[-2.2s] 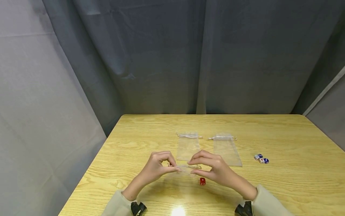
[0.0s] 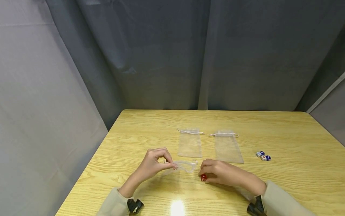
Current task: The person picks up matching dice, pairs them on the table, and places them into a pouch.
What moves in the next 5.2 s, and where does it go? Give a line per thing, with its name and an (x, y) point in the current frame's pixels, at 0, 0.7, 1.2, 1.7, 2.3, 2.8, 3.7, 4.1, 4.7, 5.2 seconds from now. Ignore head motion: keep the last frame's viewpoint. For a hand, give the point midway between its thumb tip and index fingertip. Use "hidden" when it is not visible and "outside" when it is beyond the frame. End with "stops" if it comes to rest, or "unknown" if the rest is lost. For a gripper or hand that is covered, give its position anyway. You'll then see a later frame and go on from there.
sheer white drawstring pouch: (181, 167) (182, 167) (182, 168) (182, 167) (182, 168) (182, 169) (187, 170) (193, 173) (188, 170) (188, 170)
red die with white pips: (204, 178) (205, 173) (207, 168) (201, 168) (192, 168) (192, 170) (183, 172) (193, 177) stops
red die with white pips: (175, 168) (176, 168) (176, 169) (176, 169) (176, 170) (175, 170) (179, 176) (187, 180) stops
left hand: (180, 164) (180, 165) (180, 165) (181, 165) (182, 165) (182, 166) (187, 164) (192, 164) (183, 157) (178, 155)
right hand: (206, 178) (207, 172) (211, 166) (205, 166) (196, 167) (196, 168) (204, 166) (210, 164) (206, 169) (205, 169)

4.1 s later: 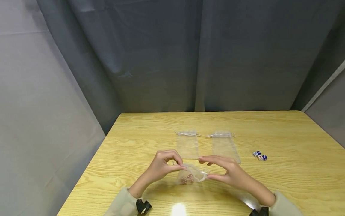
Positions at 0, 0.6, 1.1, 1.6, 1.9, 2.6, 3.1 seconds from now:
sheer white drawstring pouch: (190, 175) (185, 172) (185, 172) (185, 171) (185, 170) (185, 168) (185, 164)
red die with white pips: (190, 178) (190, 180) (190, 180) (190, 179) (190, 178) (189, 174) (189, 171)
red die with white pips: (184, 181) (182, 180) (182, 180) (182, 180) (182, 179) (182, 176) (183, 174)
left hand: (189, 166) (180, 159) (175, 157) (177, 157) (174, 161) (166, 157) (160, 152)
right hand: (206, 165) (203, 170) (201, 170) (203, 167) (206, 163) (213, 157) (218, 154)

